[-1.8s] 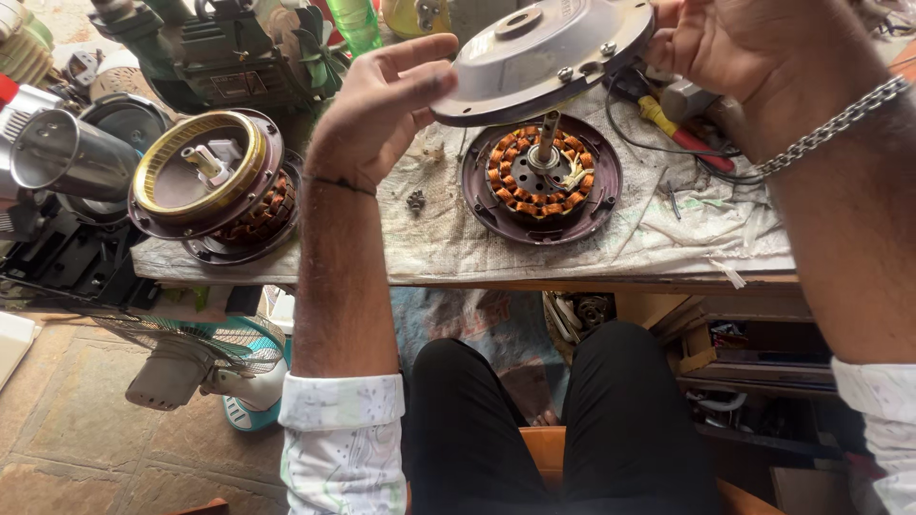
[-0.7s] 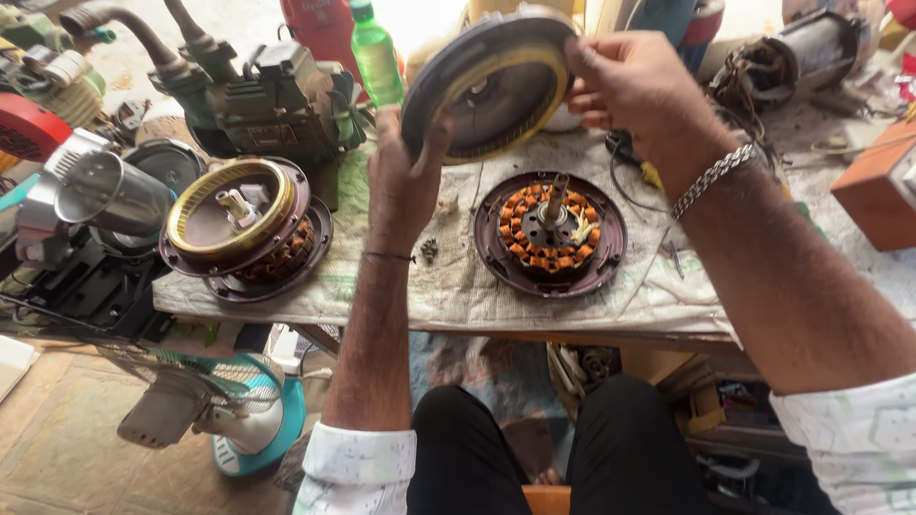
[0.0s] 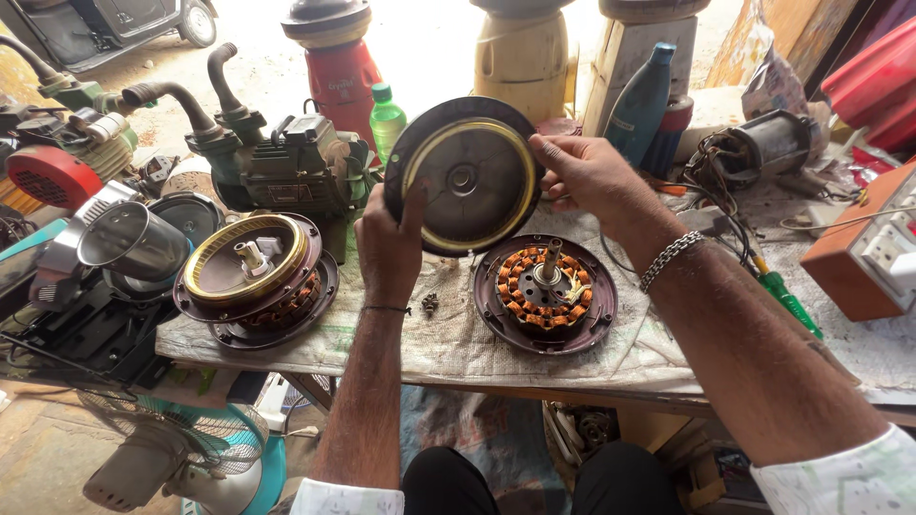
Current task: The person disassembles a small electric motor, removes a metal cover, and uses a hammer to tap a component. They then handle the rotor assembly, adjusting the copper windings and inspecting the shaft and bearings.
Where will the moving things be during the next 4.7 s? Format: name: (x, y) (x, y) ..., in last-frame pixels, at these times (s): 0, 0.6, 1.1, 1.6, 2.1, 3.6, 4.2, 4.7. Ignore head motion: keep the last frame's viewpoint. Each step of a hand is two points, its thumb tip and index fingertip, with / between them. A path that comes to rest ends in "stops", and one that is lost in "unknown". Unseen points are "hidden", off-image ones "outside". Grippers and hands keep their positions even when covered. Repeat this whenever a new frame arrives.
round motor cover with brass-colored ring: (464, 176) (437, 200) (380, 224) (381, 243) (390, 249) stops
copper-wound motor core with shaft: (544, 289) (544, 289) (544, 289) (544, 289) (544, 289) (559, 304) (552, 302) (552, 300)
left hand: (423, 180)/(409, 196) (382, 198)/(390, 218) (352, 239)/(374, 262) (358, 250)/(377, 265) (384, 266)/(396, 294) (565, 264)/(558, 256) (556, 307)/(539, 242) (577, 342)/(537, 248)
right hand: (537, 139)/(523, 153) (532, 149)/(525, 180) (632, 274)/(632, 264) (617, 313)/(619, 299) (602, 323)/(620, 293) (595, 340)/(619, 296) stops

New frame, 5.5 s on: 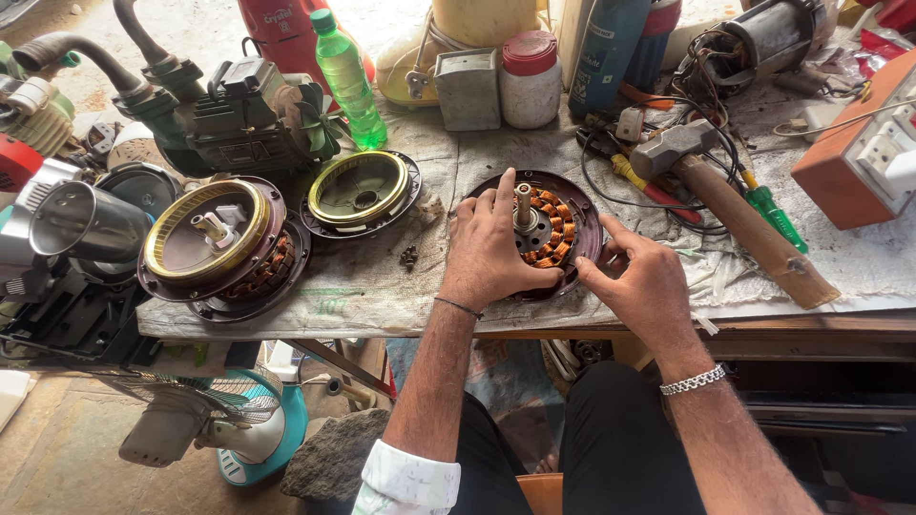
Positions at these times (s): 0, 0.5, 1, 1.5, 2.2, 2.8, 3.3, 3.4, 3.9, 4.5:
copper-wound motor core with shaft: (532, 229) (540, 226) (533, 237) (532, 240) (532, 244) (522, 237) (500, 208) (507, 199) (501, 201) (503, 176)
shallow maroon motor end plate: (544, 242) (553, 238) (539, 251) (539, 251) (539, 251) (522, 248) (497, 216) (506, 210) (498, 212) (512, 235)
hammer with wooden handle: (726, 206) (726, 206) (719, 205) (723, 207) (684, 131) (671, 241) (643, 278) (707, 276) (757, 284) (754, 253)
left hand: (552, 279)/(505, 172) (561, 267)/(517, 173) (557, 240)/(531, 167) (536, 199)/(542, 183) (543, 200)/(553, 188) (502, 140)/(515, 192) (494, 114)/(511, 165) (476, 104)/(497, 157) (469, 112)/(489, 163) (365, 77)/(431, 128)
right hand: (577, 265)/(603, 218) (563, 303)/(613, 199) (678, 204)/(714, 162) (683, 194)/(720, 172) (687, 118)/(665, 112) (657, 261)/(671, 253) (656, 297)/(655, 278) (670, 293)/(674, 284) (691, 292)/(690, 289) (705, 267)/(724, 258)

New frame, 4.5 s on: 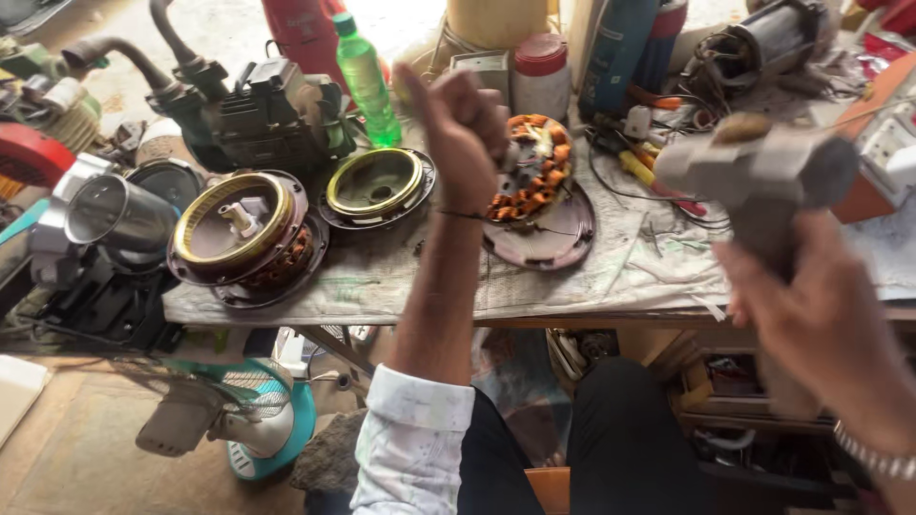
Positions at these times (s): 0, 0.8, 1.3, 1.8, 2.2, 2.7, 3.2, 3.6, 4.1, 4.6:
copper-wound motor core with shaft: (524, 169) (497, 175) (485, 194) (534, 255) (542, 262) (543, 258) (549, 255) (552, 253) (548, 243) (548, 221)
shallow maroon motor end plate: (541, 229) (541, 229) (561, 184) (520, 116) (441, 144) (452, 145) stops
hammer with wooden handle: (770, 243) (732, 193) stops
left hand: (398, 70)/(457, 121) (286, 132)/(378, 147) (295, 162)/(379, 174) (386, 169)/(452, 204) (411, 165)/(472, 201) (421, 159)/(475, 196) (450, 138)/(491, 182) (459, 133)/(494, 181) (462, 128)/(493, 173) (500, 150)/(508, 160)
right hand: (720, 261)/(740, 254) (583, 276)/(575, 239) (603, 212)/(594, 204) (563, 128)/(565, 119) (490, 147)/(491, 143) (526, 128)/(532, 97) (550, 408)/(537, 354) (597, 425)/(586, 377) (596, 277)/(609, 222) (583, 220)/(574, 187)

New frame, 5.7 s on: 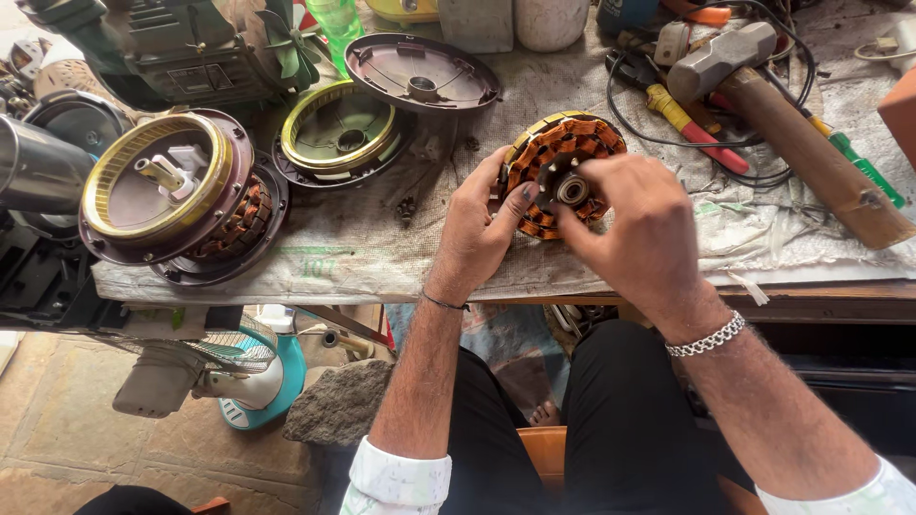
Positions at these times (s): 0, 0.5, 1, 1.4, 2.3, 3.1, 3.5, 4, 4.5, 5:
copper-wound motor core with shaft: (561, 175) (566, 177) (566, 178) (564, 178) (575, 186) (555, 185) (519, 185) (509, 190) stops
left hand: (534, 186)/(519, 147) (535, 187)/(518, 148) (534, 189)/(522, 150) (533, 190)/(516, 149) (564, 229)/(546, 159) (555, 232)/(501, 123) (562, 241)/(492, 114) (534, 250)/(492, 120) (529, 252)/(497, 121) (525, 247)/(489, 121)
right hand: (563, 215)/(590, 192) (560, 222)/(610, 211) (565, 227)/(587, 178) (557, 215)/(587, 174) (571, 228)/(614, 222) (583, 193)/(587, 151) (537, 161)/(544, 134) (557, 218)/(540, 165) (551, 210)/(545, 166) (553, 207)/(547, 169)

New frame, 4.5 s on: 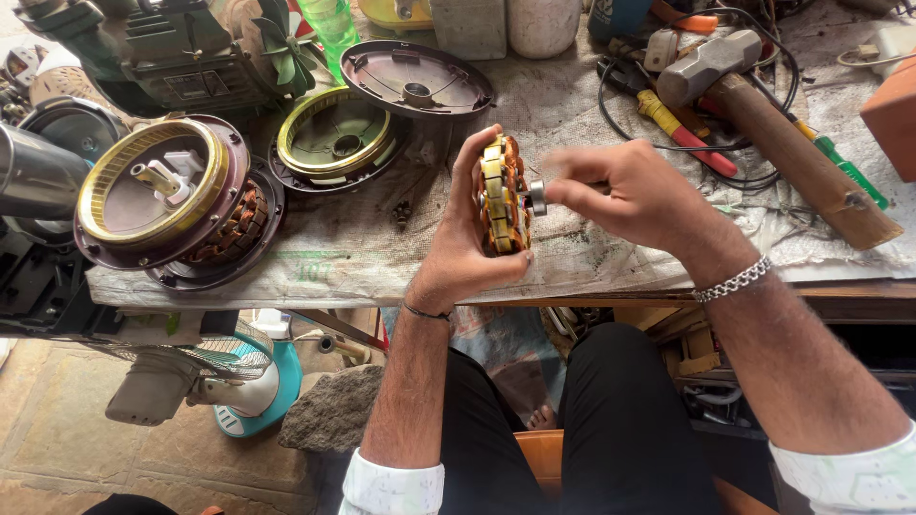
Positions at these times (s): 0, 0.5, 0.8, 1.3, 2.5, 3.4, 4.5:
copper-wound motor core with shaft: (505, 196) (500, 195) (501, 194) (501, 195) (500, 196) (500, 198) (529, 215)
left hand: (524, 258)/(491, 130) (520, 254)/(483, 130) (519, 254)/(483, 131) (520, 254)/(485, 132) (520, 256)/(481, 132) (521, 256)/(481, 132) (539, 266)/(525, 167)
right hand: (546, 217)/(540, 174) (548, 214)/(542, 177) (543, 219)/(542, 132) (535, 207)/(536, 145) (536, 218)/(536, 165) (539, 227)/(538, 174) (562, 244)/(545, 194)

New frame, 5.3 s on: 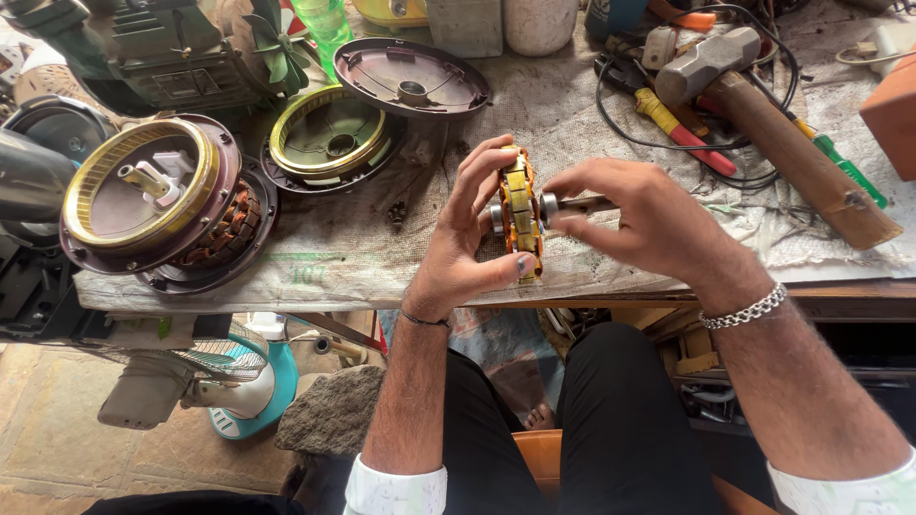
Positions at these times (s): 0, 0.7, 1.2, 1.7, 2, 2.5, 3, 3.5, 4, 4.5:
copper-wound motor core with shaft: (521, 212) (515, 209) (516, 215) (524, 218) (530, 188) (522, 197) (520, 197) (511, 199) (547, 179) (560, 201)
left hand: (529, 263)/(513, 158) (527, 246)/(497, 141) (487, 199)/(502, 137) (495, 192)/(501, 150) (547, 240)/(504, 125) (543, 246)/(495, 131) (529, 220)/(493, 132) (510, 211)/(486, 137) (469, 171)/(478, 169) (496, 180)/(477, 155)
right hand: (562, 220)/(554, 192) (556, 237)/(551, 177) (560, 239)/(555, 195) (565, 230)/(552, 201) (571, 189)/(554, 184) (563, 202)/(555, 183) (558, 195)/(562, 182) (562, 186)/(578, 164) (552, 132)/(586, 135) (561, 158)/(566, 143)

